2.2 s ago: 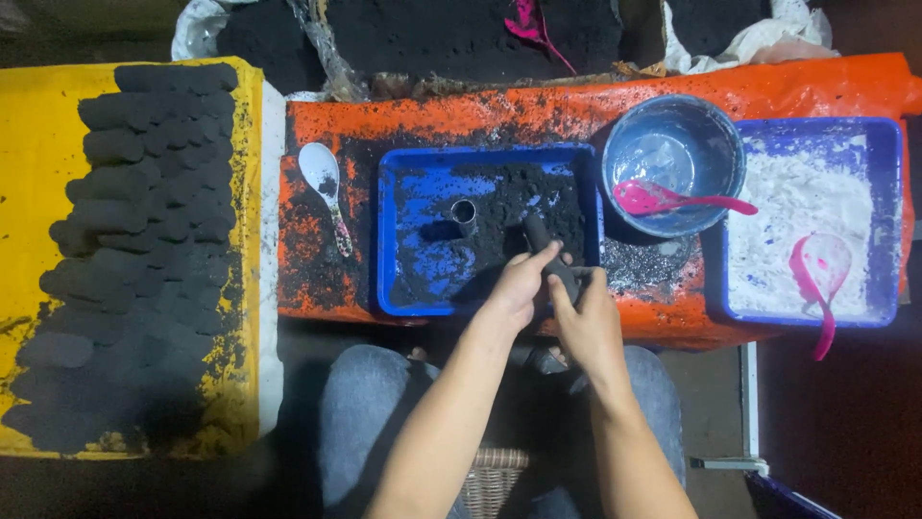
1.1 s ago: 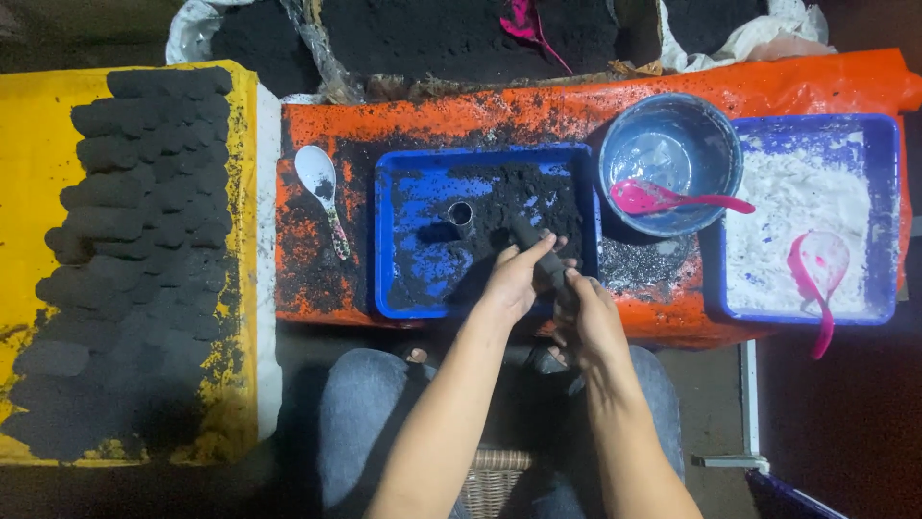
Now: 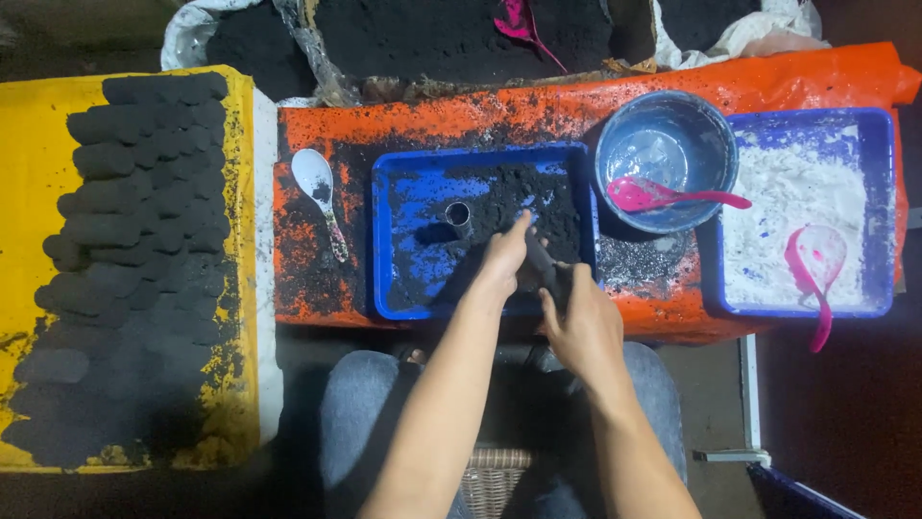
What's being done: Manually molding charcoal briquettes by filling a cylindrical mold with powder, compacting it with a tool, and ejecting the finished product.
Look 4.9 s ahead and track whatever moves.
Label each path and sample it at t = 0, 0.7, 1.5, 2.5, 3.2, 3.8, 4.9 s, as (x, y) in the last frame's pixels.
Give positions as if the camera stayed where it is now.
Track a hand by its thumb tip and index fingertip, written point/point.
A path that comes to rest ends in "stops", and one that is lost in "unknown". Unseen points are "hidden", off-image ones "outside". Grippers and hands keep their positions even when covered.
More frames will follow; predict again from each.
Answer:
metal tube mold: (458, 219) (458, 219) (458, 219) (458, 219) (443, 230) stops
dark tamping rod: (545, 265) (566, 249) (575, 250) (590, 245) (487, 196) (450, 186) (446, 197)
left hand: (544, 209)/(548, 236) (528, 216)/(520, 218) (541, 216)/(535, 213) (478, 252)/(470, 295) (477, 229)/(443, 197) (473, 221)/(455, 204) (455, 209)/(452, 203)
right hand: (543, 296)/(562, 277) (593, 253)/(591, 259) (599, 252)/(599, 255) (602, 248)/(615, 241) (486, 186)/(501, 178) (438, 201)/(461, 167) (438, 211)/(445, 179)

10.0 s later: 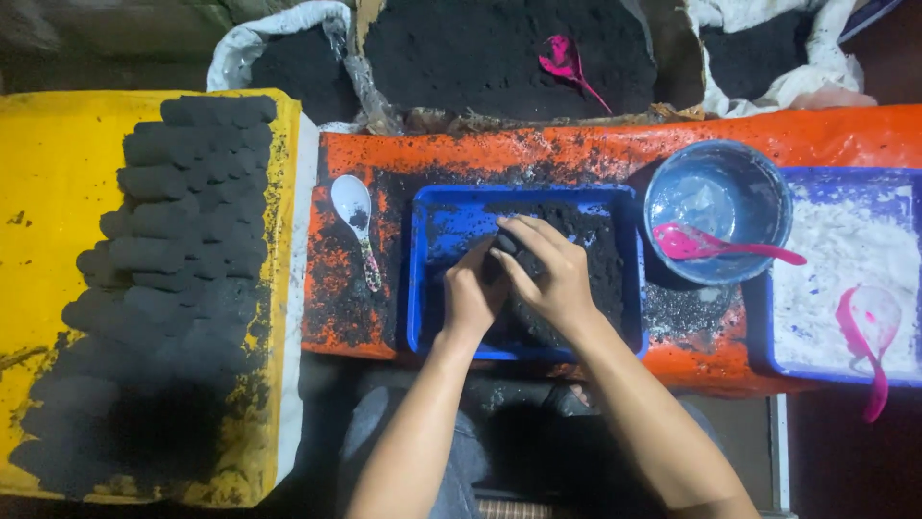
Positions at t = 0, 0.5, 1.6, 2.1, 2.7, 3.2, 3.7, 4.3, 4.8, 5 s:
metal tube mold: (491, 267) (484, 272) (516, 315) (502, 321) (512, 328) (504, 327) (496, 319) (511, 330) stops
dark tamping rod: (506, 244) (503, 251) (543, 382) (534, 389) (538, 386) (528, 383) (525, 390) (555, 413) (547, 416) (544, 414)
cylindrical charcoal briquette: hidden hidden hidden hidden (495, 275) (483, 278) (475, 269) (485, 281) stops
left hand: (509, 249)/(505, 235) (482, 283)/(467, 264) (522, 290)/(535, 298) (499, 289)/(511, 303) (510, 294)/(521, 309) (501, 291)/(513, 304) (491, 282)/(500, 297) stops
right hand: (499, 249)/(499, 221) (501, 257)/(497, 224) (530, 392)/(550, 377) (522, 400)/(536, 391) (524, 379)/(530, 377) (513, 377)/(521, 372) (514, 416)/(537, 403) (561, 459)/(580, 448) (550, 465)/(570, 453) (548, 461)/(567, 450)

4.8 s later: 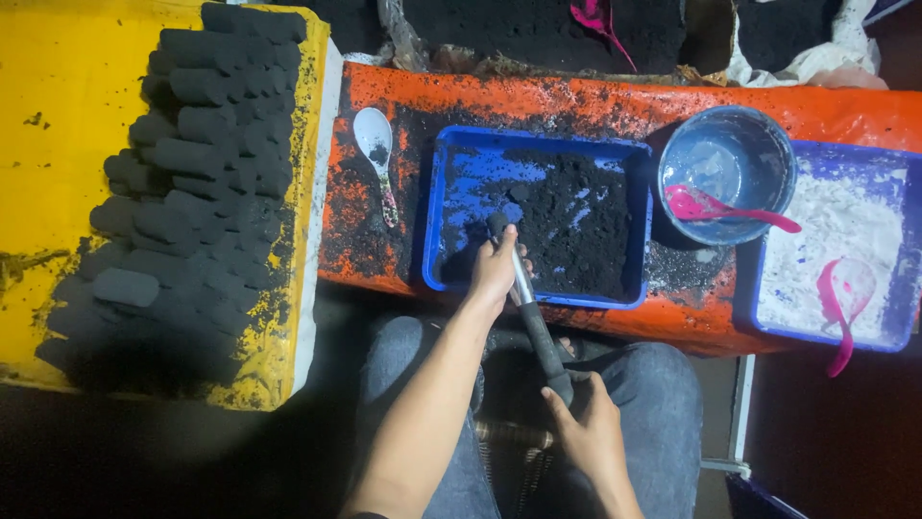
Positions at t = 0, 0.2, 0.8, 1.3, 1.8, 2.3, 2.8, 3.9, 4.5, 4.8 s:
metal tube mold: (517, 271) (515, 269) (512, 267) (500, 246) (491, 241) (483, 245) (499, 236) (467, 242) (412, 290) (412, 290)
dark tamping rod: (546, 352) (543, 350) (619, 269) (589, 264) (566, 226) (599, 258) stops
cylindrical charcoal briquette: (498, 225) (497, 223) (452, 193) (452, 193) (452, 193) (456, 189) (468, 179) (491, 205) (355, 269) (244, 354)
left hand: (512, 227)/(518, 242) (510, 226)/(518, 240) (517, 237)/(517, 243) (519, 239)/(495, 241) (502, 238)/(486, 241) (483, 248)/(486, 255) (489, 254)/(483, 249) (483, 249)/(449, 209) (378, 287)/(327, 254) (262, 356)/(238, 329)
right hand: (547, 392)/(564, 384) (545, 389)/(561, 382) (610, 299)/(638, 297) (574, 288)/(608, 291) (525, 214)/(545, 214) (457, 209)/(467, 184) (459, 190)/(472, 177) (489, 207)/(500, 201) (361, 257)/(375, 243) (274, 266)/(303, 250)

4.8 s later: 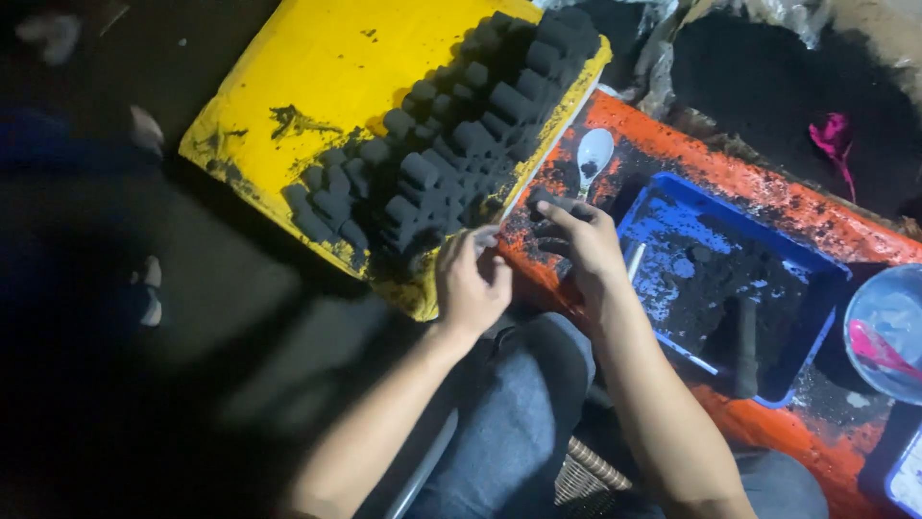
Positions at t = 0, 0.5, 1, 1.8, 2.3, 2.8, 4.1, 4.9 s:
metal tube mold: (634, 265) (634, 265) (634, 265) (634, 265) (634, 265) (634, 265) (647, 266) (652, 243)
dark tamping rod: (746, 347) (746, 347) (746, 347) (746, 347) (746, 347) (746, 347) (755, 285) (731, 189)
cylindrical charcoal briquette: (488, 254) (402, 222) (410, 202) (422, 170) stops
left hand: (495, 263)/(497, 233) (418, 224)/(403, 190) (442, 186)/(429, 138) (454, 170)/(425, 148) (458, 168)/(425, 147) (485, 162)/(431, 123) (651, 287)/(625, 274) (668, 250)/(639, 242)
right hand: (534, 204)/(544, 205) (461, 181)/(485, 176) (444, 167)/(463, 156) (525, 152)/(531, 156) (526, 170)/(528, 170) (560, 190)/(564, 187) (761, 298)/(781, 299) (722, 192)/(738, 188)

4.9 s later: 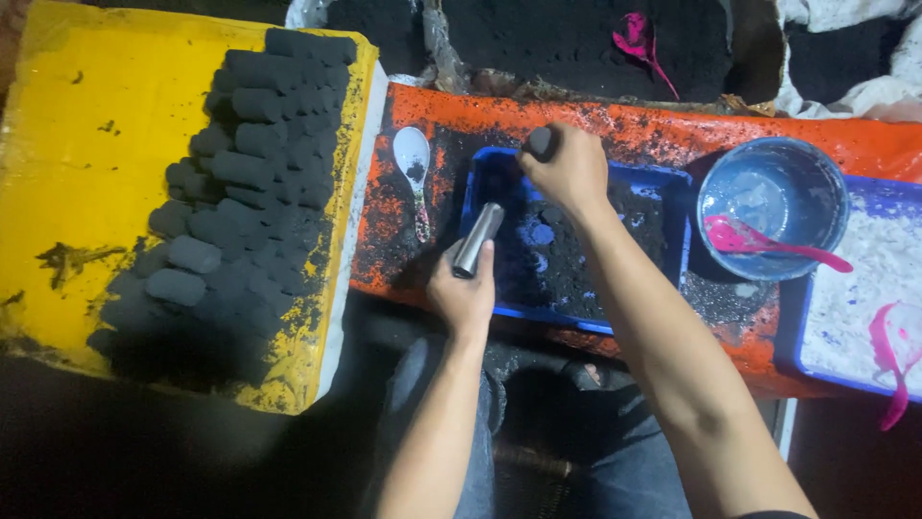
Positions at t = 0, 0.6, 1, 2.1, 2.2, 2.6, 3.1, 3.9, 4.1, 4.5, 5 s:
metal tube mold: (477, 241) (482, 240) (503, 240) (543, 254) (541, 245) (520, 236) (530, 245) (494, 223) (510, 230) (512, 235) (528, 244)
dark tamping rod: (539, 147) (491, 149) (487, 173) stops
left hand: (492, 243)/(466, 244) (506, 231)/(486, 229) (531, 238)/(505, 234) (553, 234)/(538, 241) (544, 229)/(539, 243) (522, 213)/(514, 224) (540, 227)/(521, 221) (526, 220)/(503, 209) (536, 229)/(511, 212) (535, 235)/(514, 216) (546, 245)/(529, 222)
right hand: (524, 158)/(540, 147) (479, 141)/(503, 134) (556, 182)/(540, 176) (547, 279)/(550, 254) (547, 285)/(549, 252) (568, 261)/(566, 242) (538, 282)/(544, 251) (545, 286)/(548, 255) (578, 247)/(583, 226) (543, 235)/(541, 214) (580, 216)/(590, 212)

